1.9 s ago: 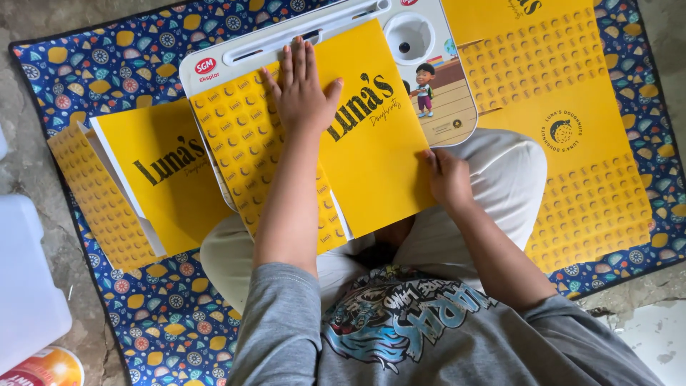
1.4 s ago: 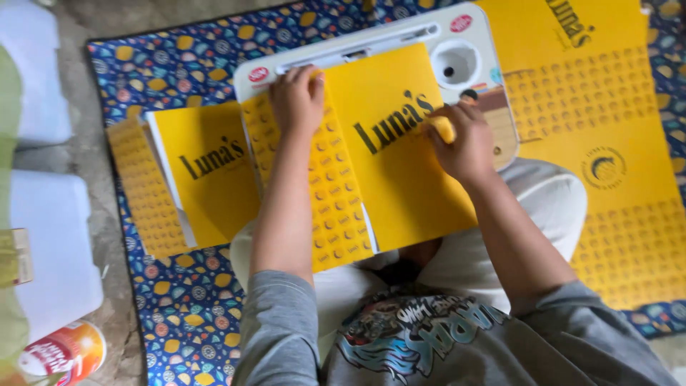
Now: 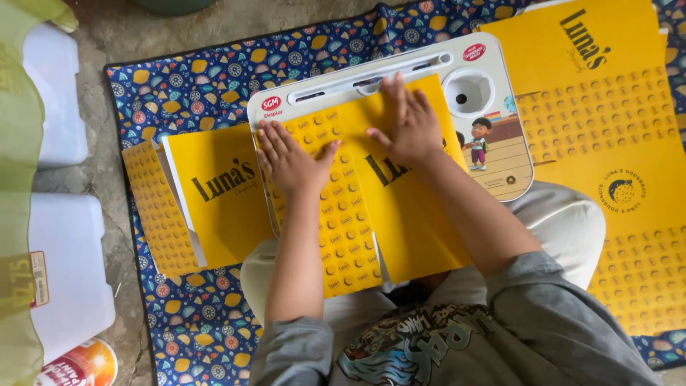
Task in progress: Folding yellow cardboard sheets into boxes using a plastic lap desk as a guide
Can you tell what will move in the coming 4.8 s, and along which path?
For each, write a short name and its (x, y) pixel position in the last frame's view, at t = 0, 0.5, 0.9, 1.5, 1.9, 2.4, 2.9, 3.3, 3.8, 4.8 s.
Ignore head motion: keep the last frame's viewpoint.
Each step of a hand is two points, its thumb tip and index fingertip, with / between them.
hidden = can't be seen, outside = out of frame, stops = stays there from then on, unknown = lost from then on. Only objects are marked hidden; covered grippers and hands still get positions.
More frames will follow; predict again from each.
folded yellow Luna's cardboard box: (364, 188) (363, 184) (364, 189) (369, 192) (365, 189) (369, 194) (327, 210) (154, 231) (200, 184) (194, 197)
left hand: (337, 141)/(276, 122) (337, 142)/(284, 116) (336, 148)/(300, 113) (313, 148)/(263, 129) (301, 173)/(280, 160) (305, 206)/(269, 201) (260, 212)/(226, 194) (79, 242)/(36, 226) (147, 195)/(118, 187) (151, 186)/(116, 164)
right hand: (360, 132)/(382, 82) (352, 136)/(377, 88) (331, 158)/(337, 102) (398, 127)/(425, 79) (440, 164)/(460, 134) (441, 168)/(467, 144) (401, 187)/(419, 156) (231, 202)/(245, 170) (259, 157)/(271, 156) (200, 167)/(178, 137)

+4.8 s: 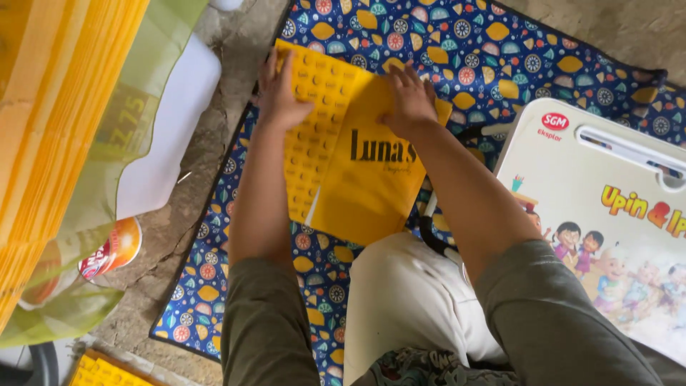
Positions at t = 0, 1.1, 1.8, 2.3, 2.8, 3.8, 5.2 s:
folded yellow Luna's cardboard box: (348, 145) (350, 144) (345, 141) (349, 144) (351, 142) (343, 142) (378, 156)
left hand: (311, 102)/(291, 53) (357, 56)/(361, 65) (347, 58)/(342, 50) (364, 98)/(353, 69) (355, 88)/(289, 68) (347, 88)/(342, 61) (596, 262)/(593, 217)
right hand: (382, 119)/(382, 71) (385, 84)/(378, 82) (372, 104)/(379, 80) (360, 112)/(378, 80) (386, 117)/(437, 126) (356, 117)/(371, 81) (635, 259)/(669, 229)

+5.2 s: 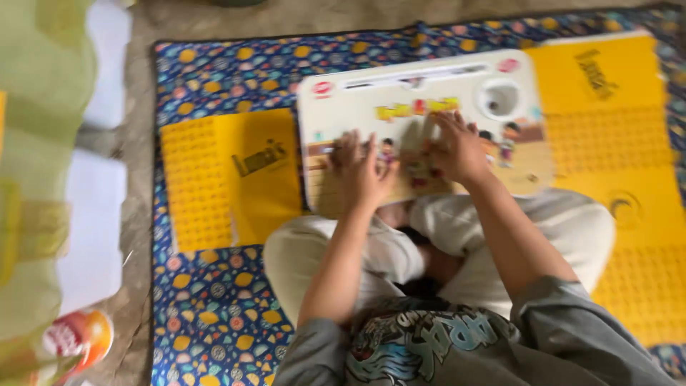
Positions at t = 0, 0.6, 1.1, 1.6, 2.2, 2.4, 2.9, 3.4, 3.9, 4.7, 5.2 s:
unfolded yellow cardboard sheet with white back: (616, 182) (616, 182) (616, 182) (616, 182) (611, 176) (610, 177) (620, 180) outside (664, 13) (412, 125) (404, 122)
left hand: (392, 161)/(372, 134) (505, 162)/(508, 136) (630, 151)/(581, 159) (606, 148)/(592, 161) (605, 147)/(559, 157) (608, 148)/(562, 158) (607, 151)/(568, 164) outside/(657, 111) outside (380, 222)/(376, 218) (399, 193)/(396, 191)
right hand: (427, 147)/(431, 118) (571, 145)/(585, 128) (642, 201)/(672, 202) (643, 202)/outside (685, 204)/outside (681, 204)/(685, 206) outside outside outside (471, 183)/(469, 184) (460, 189)/(463, 183)

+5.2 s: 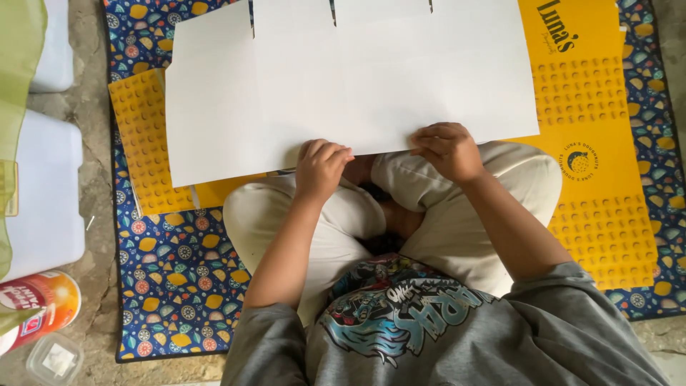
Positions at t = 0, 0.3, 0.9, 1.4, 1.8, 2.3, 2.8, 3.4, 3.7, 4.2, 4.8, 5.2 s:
unfolded yellow cardboard sheet with white back: (354, 80) (336, 74) (327, 73) (322, 70) (326, 62) (310, 70) (313, 65) (311, 70) (310, 75) stops
left hand: (351, 155)/(348, 153) (333, 149)/(329, 151) (318, 139)/(323, 140) (434, 169)/(421, 125) (422, 173)/(409, 126) (410, 163)/(391, 118) (392, 137)/(406, 114) (383, 133)/(396, 116) (381, 142)/(395, 124) (376, 150)/(393, 128) (377, 152)/(391, 131) (374, 168)/(379, 127)
right hand: (411, 148)/(415, 142) (446, 141)/(451, 136) (453, 125)/(461, 115) (454, 127)/(464, 100) (413, 160)/(429, 118) (477, 135)/(482, 92) (430, 141)/(465, 99) (442, 150)/(461, 105) (461, 142)/(456, 114) (394, 170)/(400, 133) (446, 150)/(483, 120) (397, 149)/(399, 134)

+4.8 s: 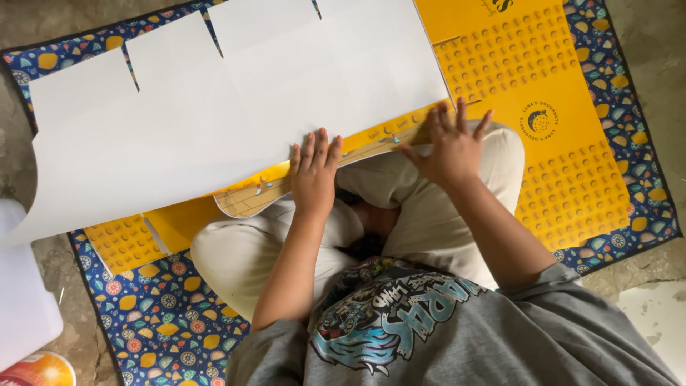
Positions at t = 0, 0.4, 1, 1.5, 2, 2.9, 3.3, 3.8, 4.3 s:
unfolded yellow cardboard sheet with white back: (236, 107) (240, 104) (255, 103) (346, 88) (374, 66) (375, 58) stops
left hand: (332, 162)/(340, 138) (333, 178)/(326, 138) (274, 178)/(268, 177) (346, 159)/(341, 162) (299, 185)/(296, 181) (336, 172)/(330, 145) (292, 182)/(256, 154) (259, 178)/(221, 161) (254, 178)/(223, 159)
right hand: (400, 147)/(430, 108) (349, 158)/(348, 141) (365, 143)/(363, 135) (376, 153)/(373, 144) (377, 154)/(378, 148) (353, 148)/(357, 116) (357, 148)/(360, 113) (294, 178)/(299, 117) (307, 175)/(335, 102)

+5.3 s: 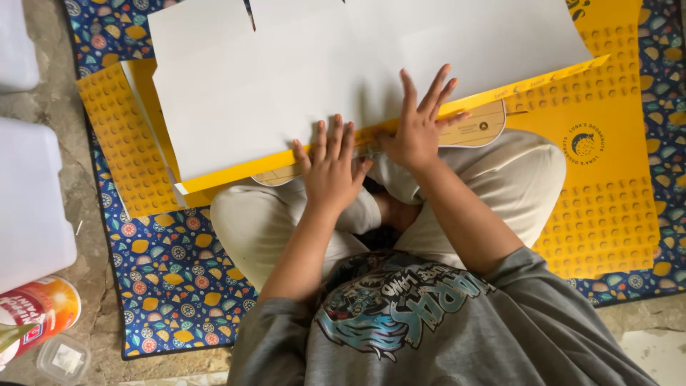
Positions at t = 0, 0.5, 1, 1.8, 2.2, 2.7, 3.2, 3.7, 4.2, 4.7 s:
unfolded yellow cardboard sheet with white back: (370, 70) (360, 65) (295, 73) (300, 81) (294, 81) (295, 81) (295, 83) (368, 55) (409, 87) (389, 77)
left hand: (373, 162)/(355, 124) (353, 164)/(335, 126) (371, 174)/(358, 130) (360, 172)/(356, 136) (379, 173)/(354, 132) (372, 175)/(376, 131) (371, 178)/(379, 136) (375, 171)/(357, 135) (353, 181)/(357, 171) (321, 175)/(327, 171)
right hand: (384, 137)/(408, 74) (431, 112)/(516, 63) (381, 124)/(437, 70) (500, 91)/(502, 91) (492, 98)/(500, 81) (385, 143)/(381, 124) (460, 128)/(476, 98) (434, 193)/(435, 192) (371, 258)/(371, 242) (460, 218)/(447, 206)

